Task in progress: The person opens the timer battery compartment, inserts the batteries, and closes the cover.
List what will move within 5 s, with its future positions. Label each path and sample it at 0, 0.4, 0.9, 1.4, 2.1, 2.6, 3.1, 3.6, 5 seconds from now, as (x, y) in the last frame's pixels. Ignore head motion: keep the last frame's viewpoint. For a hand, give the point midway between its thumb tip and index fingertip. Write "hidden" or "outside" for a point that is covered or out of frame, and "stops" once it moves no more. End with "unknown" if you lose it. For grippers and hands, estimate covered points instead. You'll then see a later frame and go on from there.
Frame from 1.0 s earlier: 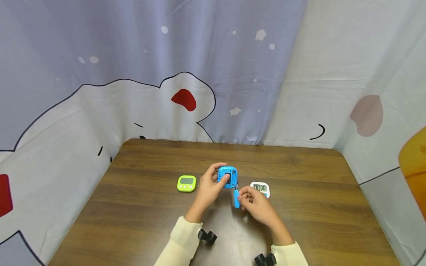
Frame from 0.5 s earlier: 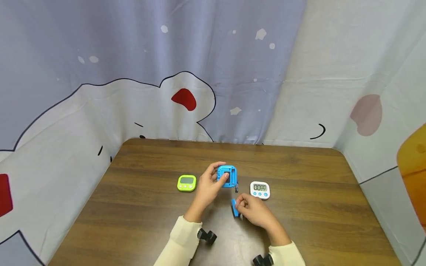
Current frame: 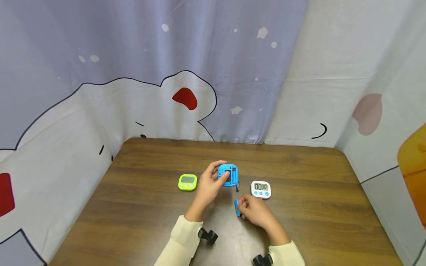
right hand: (236, 204) (237, 204) (238, 205) (236, 198) (235, 184) (235, 183) (235, 184) (235, 184) (246, 173)

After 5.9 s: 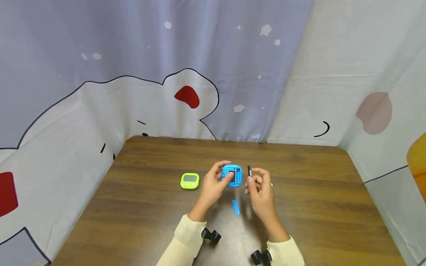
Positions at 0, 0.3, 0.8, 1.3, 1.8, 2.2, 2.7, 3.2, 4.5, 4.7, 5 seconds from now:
small AAA battery: (250, 171) (241, 176) (239, 176) (239, 178) stops
right hand: (248, 173) (241, 180) (237, 182) (237, 183) (240, 177) (240, 177) (240, 177) (239, 176) (241, 176) (241, 176) (251, 170)

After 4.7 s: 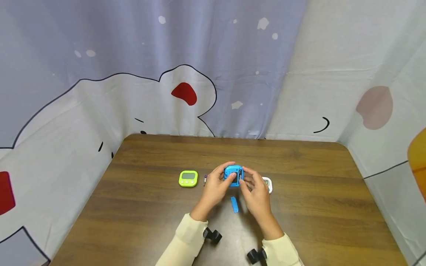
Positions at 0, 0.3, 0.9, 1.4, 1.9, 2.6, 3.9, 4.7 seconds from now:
blue battery cover: (234, 205) (234, 205) (234, 205) (235, 204) (234, 203) (234, 203) (235, 192) (248, 174)
right hand: (239, 173) (249, 168) (230, 194) (231, 200) (231, 200) (234, 202) (236, 191) (246, 174)

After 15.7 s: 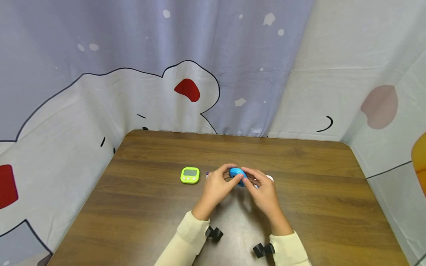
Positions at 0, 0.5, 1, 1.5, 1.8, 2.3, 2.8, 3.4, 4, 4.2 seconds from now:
left hand: (237, 169) (237, 169) (236, 169) (236, 170) (238, 169) (238, 170) (237, 173) (237, 175) (212, 168) (200, 167)

